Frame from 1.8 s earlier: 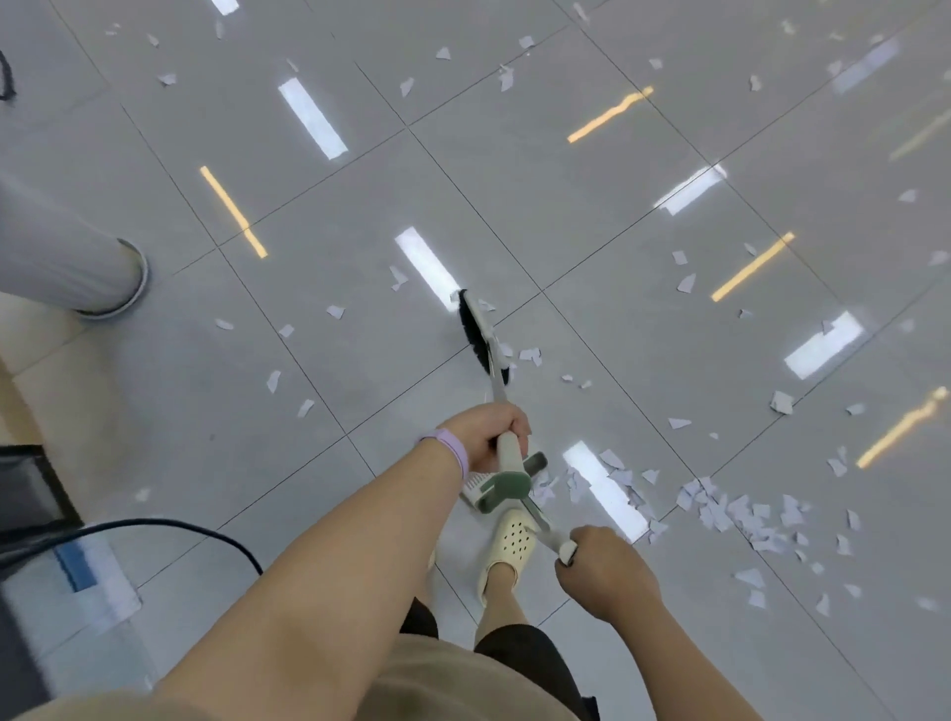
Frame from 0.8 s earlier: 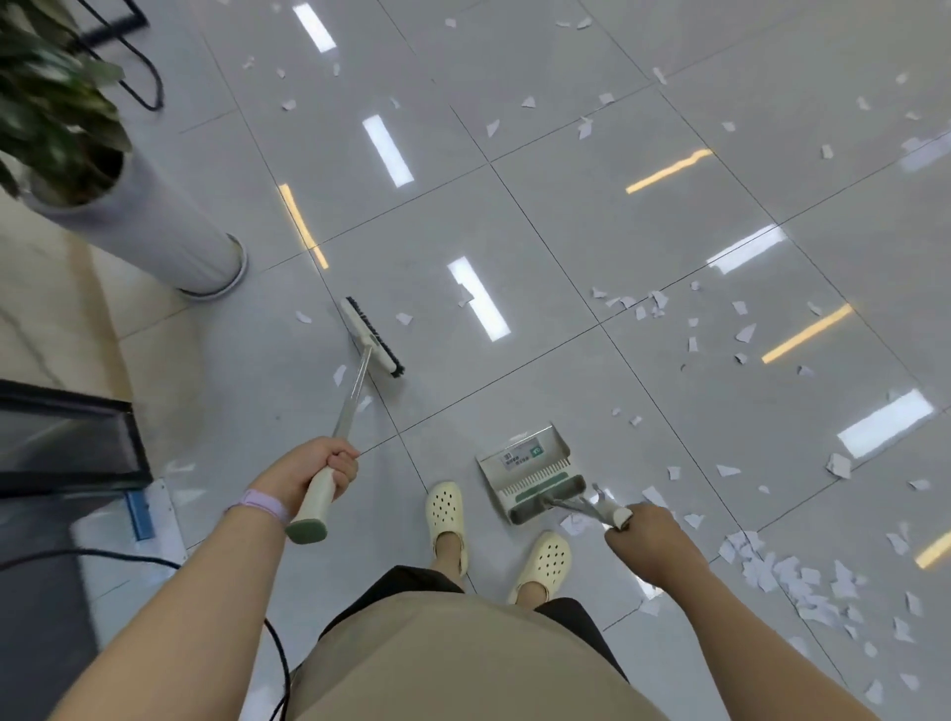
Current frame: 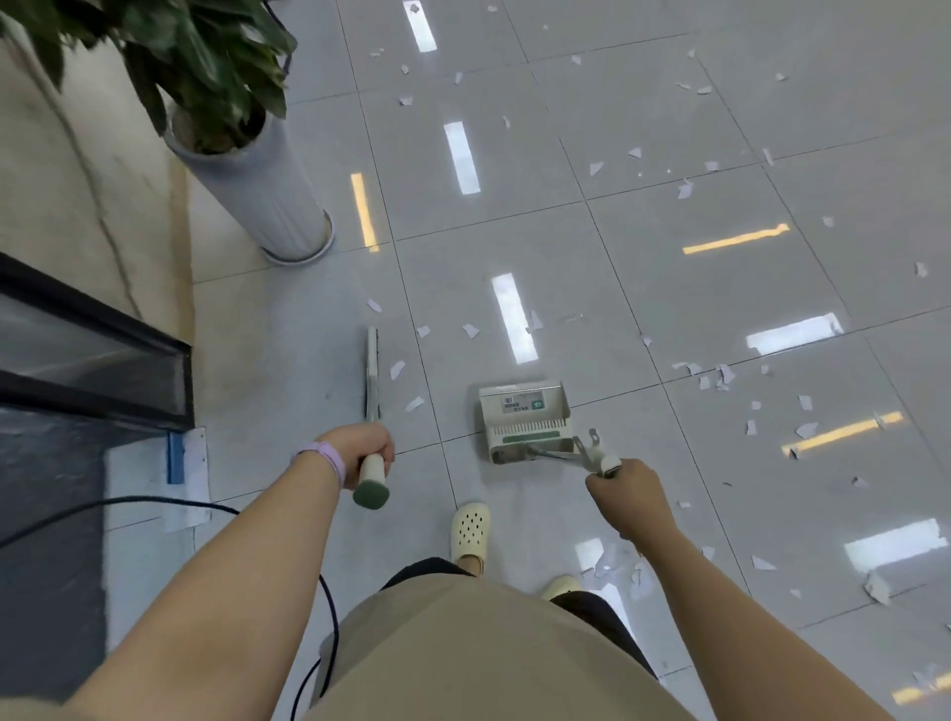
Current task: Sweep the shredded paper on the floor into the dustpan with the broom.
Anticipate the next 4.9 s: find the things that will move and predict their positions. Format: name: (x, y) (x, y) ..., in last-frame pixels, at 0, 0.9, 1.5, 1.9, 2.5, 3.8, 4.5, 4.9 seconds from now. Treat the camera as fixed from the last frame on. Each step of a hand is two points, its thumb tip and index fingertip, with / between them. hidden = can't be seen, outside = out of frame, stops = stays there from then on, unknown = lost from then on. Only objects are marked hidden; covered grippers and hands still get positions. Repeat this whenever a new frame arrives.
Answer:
white and green broom with black bristles: (371, 394) (613, 287) (807, 278) (595, 234) (425, 349) (774, 314) (337, 232) (377, 210)
white and green long-handled dustpan: (528, 422) (680, 320) (747, 337) (669, 321) (592, 359) (807, 410) (465, 225) (489, 202)
left hand: (384, 467)/(383, 460) (644, 351)/(642, 346) (745, 326)/(747, 323) (576, 286)/(573, 274) (452, 399)/(457, 391) (728, 349)/(725, 341) (357, 282)/(352, 277) (416, 254)/(419, 251)
right hand: (604, 487)/(611, 494) (743, 435)/(768, 431) (791, 434)/(816, 435) (718, 404)/(735, 408) (668, 418)/(672, 423) (844, 488)/(855, 501) (535, 268)/(540, 269) (572, 242)/(581, 242)

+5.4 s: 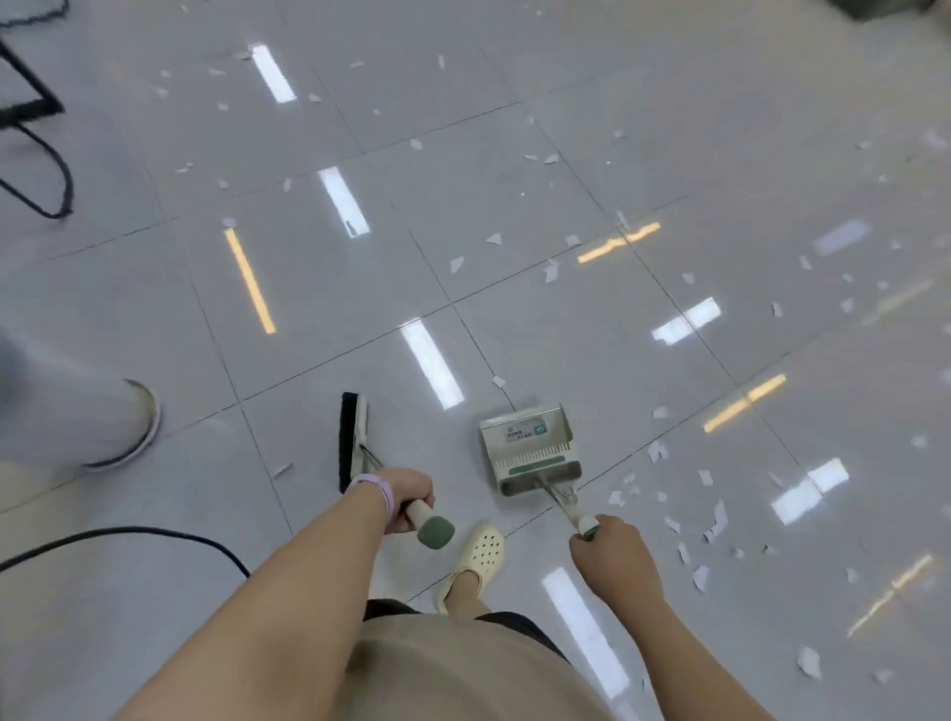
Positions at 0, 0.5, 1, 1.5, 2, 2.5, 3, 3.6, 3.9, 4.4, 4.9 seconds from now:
white and green broom with black bristles: (366, 452) (583, 379) (362, 328) (194, 624) (484, 502) (664, 570) outside outside outside (635, 557) (673, 677)
white and green long-handled dustpan: (530, 449) (676, 463) (546, 424) (474, 485) (571, 543) (797, 702) outside outside outside outside outside
left hand: (422, 512)/(427, 508) (522, 430)/(523, 419) (327, 394)/(321, 382) (247, 668)/(245, 670) (452, 580)/(447, 571) (562, 610)/(564, 598) outside outside outside (597, 540)/(597, 542) (592, 659)/(590, 670)
right hand: (589, 542)/(599, 554) (686, 573)/(699, 585) (584, 516)/(591, 525) (571, 592)/(586, 607) (647, 695)/(668, 713) outside outside outside outside outside outside

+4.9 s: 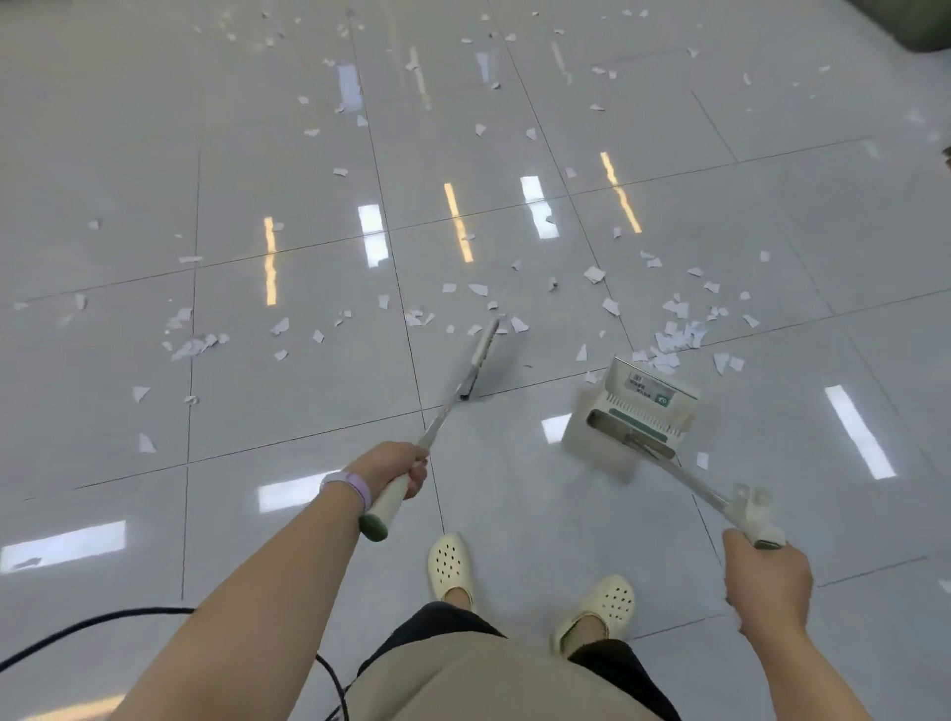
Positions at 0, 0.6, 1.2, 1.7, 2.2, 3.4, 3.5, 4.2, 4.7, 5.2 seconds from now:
white and green broom with black bristles: (452, 400) (809, 472) (827, 447) (676, 351) (728, 346) (902, 428) (867, 411) (793, 357) (677, 362) (505, 275)
white and green long-handled dustpan: (643, 409) outside outside (818, 428) (855, 457) outside outside outside (889, 498) (777, 409)
left hand: (423, 460)/(422, 467) (762, 500)/(766, 509) (786, 464)/(782, 465) (627, 360)/(626, 372) (681, 385)/(689, 392) (854, 432)/(864, 443) (822, 422)/(831, 432) (737, 393)/(744, 404) (630, 375)/(633, 385) (500, 316)/(504, 316)
right hand: (735, 549)/(738, 562) outside outside (874, 545)/(867, 553) (896, 558)/(888, 565) outside outside outside outside (942, 468)/(947, 495)

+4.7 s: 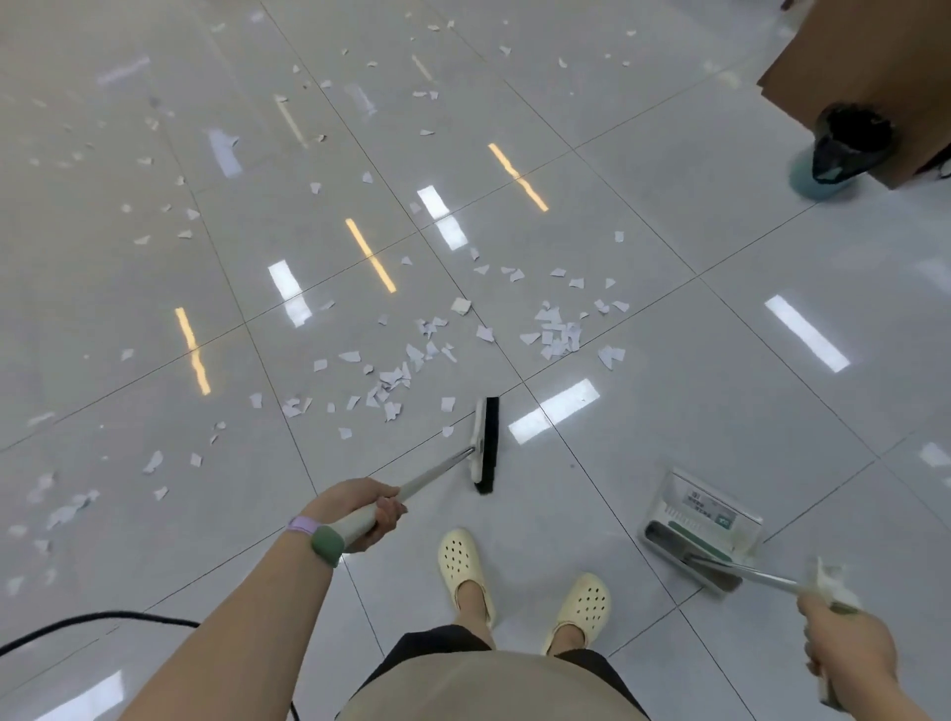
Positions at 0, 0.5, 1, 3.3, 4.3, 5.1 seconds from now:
white and green broom with black bristles: (450, 462) (268, 410) (384, 342) (441, 214) (671, 177) (512, 145)
white and green long-handled dustpan: (701, 529) (574, 469) (590, 401) (670, 271) (763, 214) (718, 205)
left hand: (401, 496)/(403, 509) (273, 457)/(276, 457) (377, 401)/(378, 404) (438, 255)/(439, 256) (633, 189)/(641, 201) (507, 166)/(516, 157)
right hand: (799, 604)/(807, 648) (717, 508)/(716, 547) (718, 441)/(731, 492) (796, 259)/(788, 305) (857, 264)/(863, 274) (816, 214)/(823, 224)

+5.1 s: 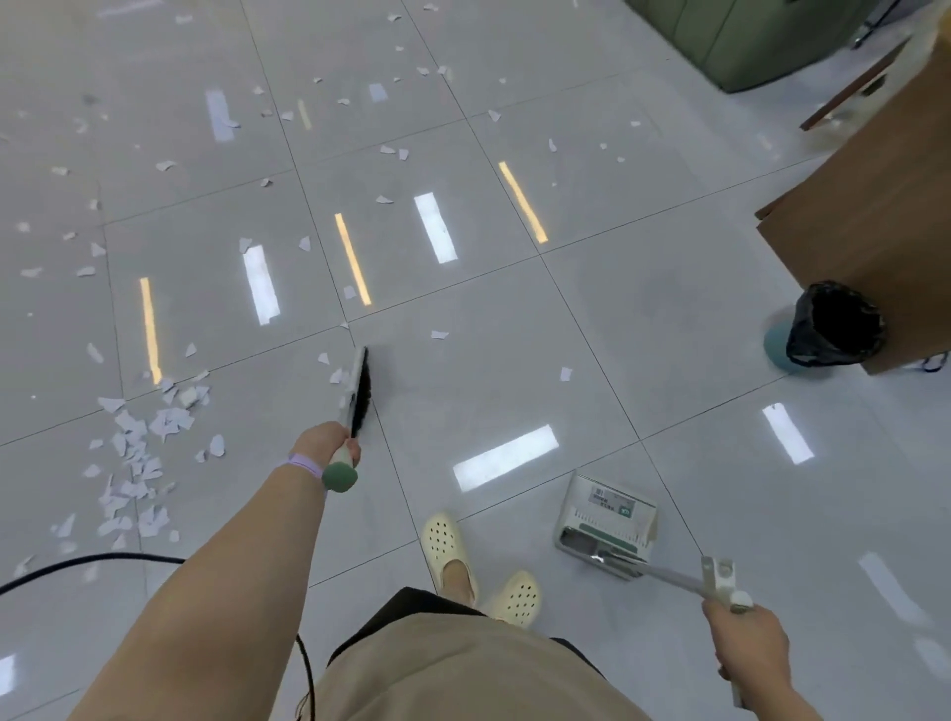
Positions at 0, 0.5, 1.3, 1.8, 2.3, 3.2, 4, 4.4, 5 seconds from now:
white and green broom with black bristles: (352, 409) (384, 352) (637, 338) (570, 312) (397, 301) (484, 203) (400, 213) (330, 156) (423, 63)
white and green long-handled dustpan: (606, 526) (592, 440) (728, 386) (721, 387) (684, 359) (568, 287) (561, 272) (586, 170) (522, 104)
left hand: (342, 436)/(349, 434) (385, 392)/(390, 391) (596, 352)/(600, 362) (527, 333)/(533, 340) (415, 339)/(425, 332) (467, 248)/(467, 245) (374, 246)/(374, 241) (348, 188)/(346, 178) (411, 117)/(411, 111)
right hand: (709, 610)/(714, 631) (701, 528)/(703, 547) (810, 457)/(821, 468) (843, 427)/(856, 457) (783, 379)/(801, 390) (643, 303)/(644, 309) (657, 311)/(662, 316) (602, 206)/(603, 214) (570, 121)/(573, 128)

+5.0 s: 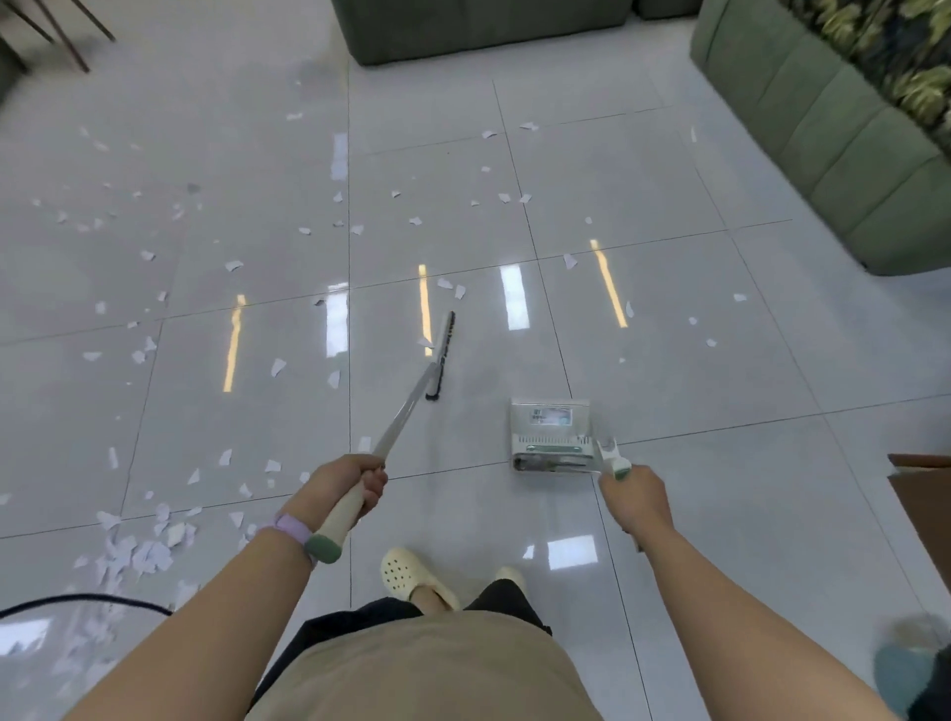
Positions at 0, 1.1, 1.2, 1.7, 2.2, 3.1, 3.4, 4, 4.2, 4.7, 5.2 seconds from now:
white and green broom with black bristles: (419, 389) (326, 268) (373, 264) (721, 252) (734, 277) (578, 231) (724, 190) (837, 216) (787, 186) (681, 108) (839, 110)
white and green long-handled dustpan: (551, 436) (529, 346) (542, 342) (710, 299) (775, 323) (780, 276) (788, 277) (806, 258) (794, 241) (840, 191) (921, 169)
left hand: (384, 466)/(381, 469) (386, 302)/(381, 279) (395, 301)/(400, 290) (662, 287)/(666, 291) (675, 287)/(683, 296) (571, 265)/(576, 263) (668, 237)/(672, 236) (796, 227)/(799, 228) (747, 202)/(747, 199) (678, 132)/(687, 125) (797, 141)/(795, 146)
right hand: (611, 485)/(612, 498) (596, 401)/(599, 411) (615, 389)/(618, 400) (763, 365)/(772, 369) (848, 392)/(859, 395) (805, 318)/(805, 325) (802, 300)/(800, 307) (814, 316)/(807, 329) (818, 309)/(824, 310) (863, 250)/(864, 254) outside

